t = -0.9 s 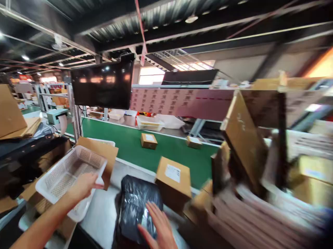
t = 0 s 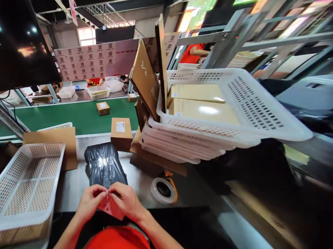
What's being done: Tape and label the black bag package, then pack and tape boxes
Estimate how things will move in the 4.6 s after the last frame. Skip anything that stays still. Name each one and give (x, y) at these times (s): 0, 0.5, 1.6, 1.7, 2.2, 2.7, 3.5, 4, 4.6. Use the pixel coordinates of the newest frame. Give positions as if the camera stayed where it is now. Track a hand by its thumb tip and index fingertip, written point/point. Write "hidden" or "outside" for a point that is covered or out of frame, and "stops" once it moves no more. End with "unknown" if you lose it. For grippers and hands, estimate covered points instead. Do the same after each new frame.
white shipping label: (110, 205) (111, 208) (109, 206) (110, 207) (111, 212) (119, 212) (108, 193) (109, 207) (108, 210)
left hand: (108, 192)/(107, 193) (111, 197)/(111, 200) (111, 196)/(112, 199) (111, 196)/(111, 198) (111, 198)/(112, 200) (108, 191)/(108, 191) (108, 189)/(113, 192) (112, 192)/(115, 196) (112, 191)/(114, 196)
right hand: (111, 192)/(108, 195) (111, 198)/(108, 198) (111, 196)/(108, 196) (111, 197)/(109, 198) (113, 200)/(109, 200) (120, 187)/(120, 190) (111, 189)/(108, 188) (112, 193)/(110, 194) (113, 192)/(111, 195)

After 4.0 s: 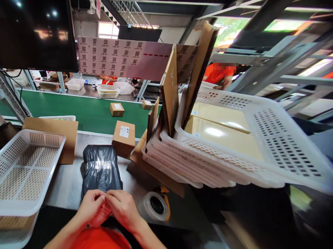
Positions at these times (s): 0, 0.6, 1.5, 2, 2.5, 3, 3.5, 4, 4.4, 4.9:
white shipping label: (102, 212) (102, 216) (100, 219) (106, 209) (106, 216) (103, 217) (104, 220) (107, 225) (106, 221) (110, 176)
label backing paper: hidden hidden hidden hidden hidden hidden hidden hidden (91, 216) (69, 220)
left hand: (107, 196)/(109, 200) (108, 196)/(109, 200) (107, 199)/(107, 202) (99, 188)/(96, 192) (106, 197)/(107, 201) (104, 199)/(105, 202) (106, 200)/(106, 204) (109, 209)/(103, 210) (91, 203)/(86, 208) (66, 217)/(61, 222)
right hand: (108, 197)/(105, 197) (109, 197)/(106, 199) (108, 201)/(104, 200) (110, 191)/(110, 189) (109, 199)/(107, 201) (107, 200)/(102, 199) (109, 202)/(105, 204) (111, 214)/(108, 216) (127, 219)/(126, 226) (115, 170)/(113, 162)

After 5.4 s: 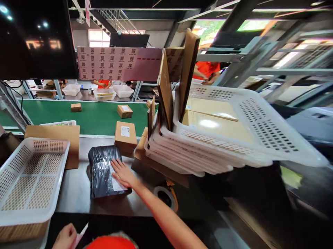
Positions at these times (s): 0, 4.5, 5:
left hand: (76, 231)/(73, 236) outside unknown
right hand: (111, 174)/(109, 164) outside outside

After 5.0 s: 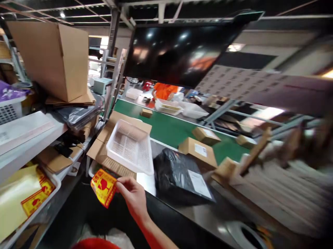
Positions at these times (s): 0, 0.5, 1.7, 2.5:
red and yellow fragile sticker: (104, 187) (158, 183) (202, 165) (197, 166)
right hand: (117, 182)/(119, 184) (176, 188)/(170, 192) (215, 171)/(212, 175) (217, 184)/(210, 183)

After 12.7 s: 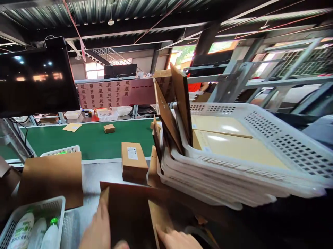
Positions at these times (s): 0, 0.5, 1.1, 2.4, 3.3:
plain cardboard box with flaps: (133, 218) (137, 228) (141, 240) (137, 238) (138, 243)
orange tape dispenser with roll: (200, 234) (200, 234) (200, 234) outside (160, 233)
left hand: (113, 230)/(108, 204) (134, 239)/(135, 245) (126, 228)/(122, 197) (105, 206)/(105, 195) (113, 206)/(107, 190)

